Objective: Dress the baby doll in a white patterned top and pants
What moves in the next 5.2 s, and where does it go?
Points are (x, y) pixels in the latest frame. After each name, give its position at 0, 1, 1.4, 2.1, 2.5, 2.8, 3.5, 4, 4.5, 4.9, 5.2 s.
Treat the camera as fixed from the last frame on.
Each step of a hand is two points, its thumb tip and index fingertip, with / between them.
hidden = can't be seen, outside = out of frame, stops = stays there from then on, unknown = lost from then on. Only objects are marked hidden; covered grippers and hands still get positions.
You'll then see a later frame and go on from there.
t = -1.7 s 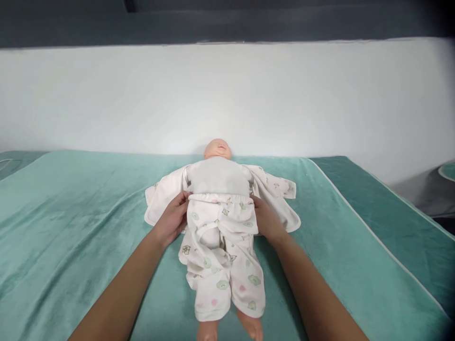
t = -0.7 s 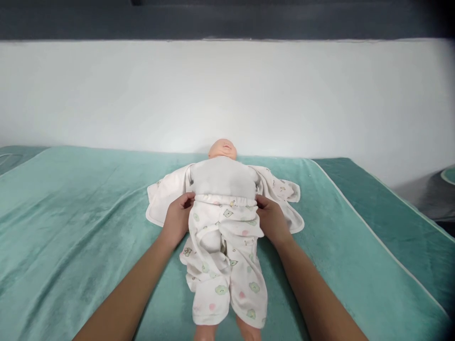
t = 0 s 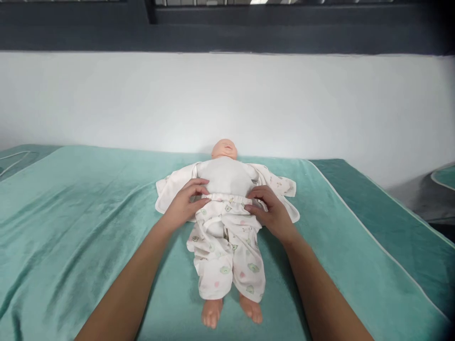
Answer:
baby doll: (225, 163) (225, 163) (225, 163) (225, 163) (225, 163) (225, 163) (222, 148) (223, 147) (224, 146) stops
white patterned baby pants: (227, 242) (231, 227) (229, 226) (230, 228) (230, 226) (229, 226) (227, 223) (231, 226) (232, 223) (226, 223) (225, 224)
left hand: (209, 198)/(209, 197) (212, 160)/(210, 163) (216, 164)/(214, 165) (214, 159)/(212, 159) (205, 175)/(213, 168) (204, 188)/(210, 175) (213, 185)/(214, 180) (215, 185)/(216, 180) (216, 183)/(217, 178) (215, 181)/(217, 183) (217, 181)/(217, 183)
right hand: (246, 204)/(248, 200) (245, 170)/(248, 175) (241, 168)/(241, 171) (241, 165)/(241, 164) (244, 174)/(239, 168) (249, 187)/(248, 180) (243, 185)/(240, 181) (246, 181)/(237, 178) (247, 178)/(238, 179) (241, 182)/(238, 180) (243, 181)/(239, 178)

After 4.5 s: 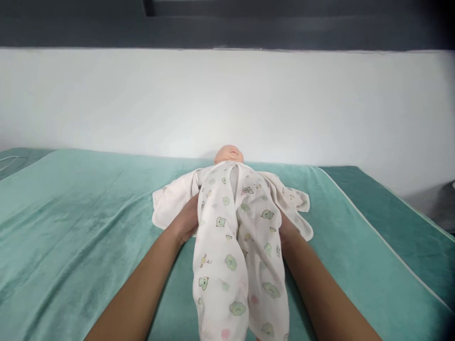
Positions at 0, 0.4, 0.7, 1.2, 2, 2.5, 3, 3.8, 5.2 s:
left hand: (220, 199)/(220, 191) (219, 197)/(221, 197) (221, 198)/(220, 197) (221, 206)/(221, 199) (217, 202)/(217, 195) (215, 199)/(215, 192) (213, 200)/(213, 190) (203, 201)/(208, 196) (207, 174)/(201, 177)
right hand: (257, 194)/(245, 194) (249, 198)/(245, 193) (251, 197)/(246, 191) (254, 197)/(250, 194) (253, 196)/(251, 193) (257, 194)/(251, 194) (255, 199)/(255, 204) (263, 195)/(261, 189) (244, 171)/(250, 175)

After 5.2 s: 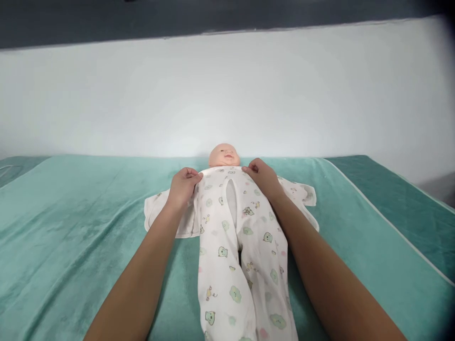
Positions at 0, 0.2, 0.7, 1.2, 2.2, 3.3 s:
white patterned baby pants: (240, 248) (240, 248) (240, 262) (240, 262) (241, 300) (243, 303)
left hand: (204, 173)/(198, 176) (204, 175)/(208, 171) (200, 193)/(205, 179) (196, 278)/(201, 280) outside (166, 331)/outside
right hand: (244, 168)/(250, 172) (244, 170)/(240, 170) (253, 191)/(245, 177) (273, 244)/(265, 218) outside outside

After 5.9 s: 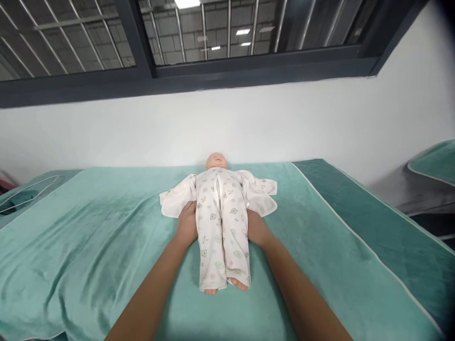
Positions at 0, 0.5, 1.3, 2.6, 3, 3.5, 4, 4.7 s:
white patterned baby top: (218, 194) (218, 197) (219, 200) (217, 200) (208, 201) (209, 199) (211, 199) (218, 196)
left hand: (204, 214)/(206, 216) (197, 232)/(204, 237) (186, 226)/(193, 225) (178, 220)/(184, 219) (179, 220)/(184, 218) (179, 220)/(184, 219) (178, 219)/(184, 218) (169, 209)/(166, 209)

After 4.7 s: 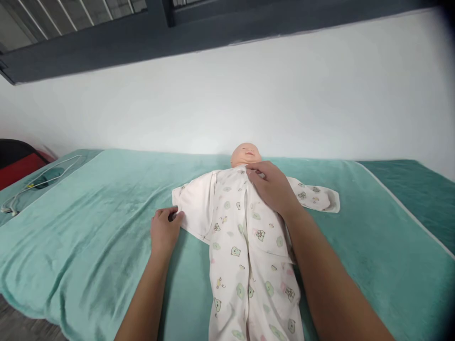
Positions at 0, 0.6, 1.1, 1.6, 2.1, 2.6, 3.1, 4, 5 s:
left hand: (182, 211)/(178, 209) (265, 250)/(276, 247) (237, 262)/(245, 262) (246, 168)/(245, 174) (249, 165)/(251, 167) (250, 166)/(249, 168) (247, 172)/(251, 167) (240, 186)/(249, 186) (250, 187)/(250, 190)
right hand: (250, 171)/(245, 169) (232, 186)/(233, 175) (264, 174)/(256, 169) (254, 174)/(256, 176) (259, 166)/(255, 166) (250, 175)/(250, 170) (249, 178)/(248, 169) (254, 190)/(260, 189) (257, 192)/(255, 187)

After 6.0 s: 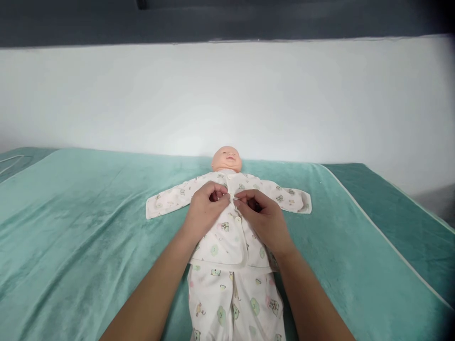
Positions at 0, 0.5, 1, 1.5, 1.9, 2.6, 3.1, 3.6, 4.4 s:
left hand: (228, 196)/(228, 195) (228, 197)/(234, 195) (227, 193)/(228, 195) (220, 194)/(229, 195) (223, 198)/(226, 197) (242, 220)/(235, 224) (242, 223)/(237, 225) (245, 222)/(240, 228) (241, 219)/(239, 219)
right hand: (237, 201)/(236, 199) (238, 202)/(233, 202) (237, 204)/(230, 205) (238, 202)/(230, 200) (245, 218)/(240, 212) (248, 228)/(251, 236) (251, 213)/(260, 225) (248, 214)/(259, 228) (245, 211)/(248, 230)

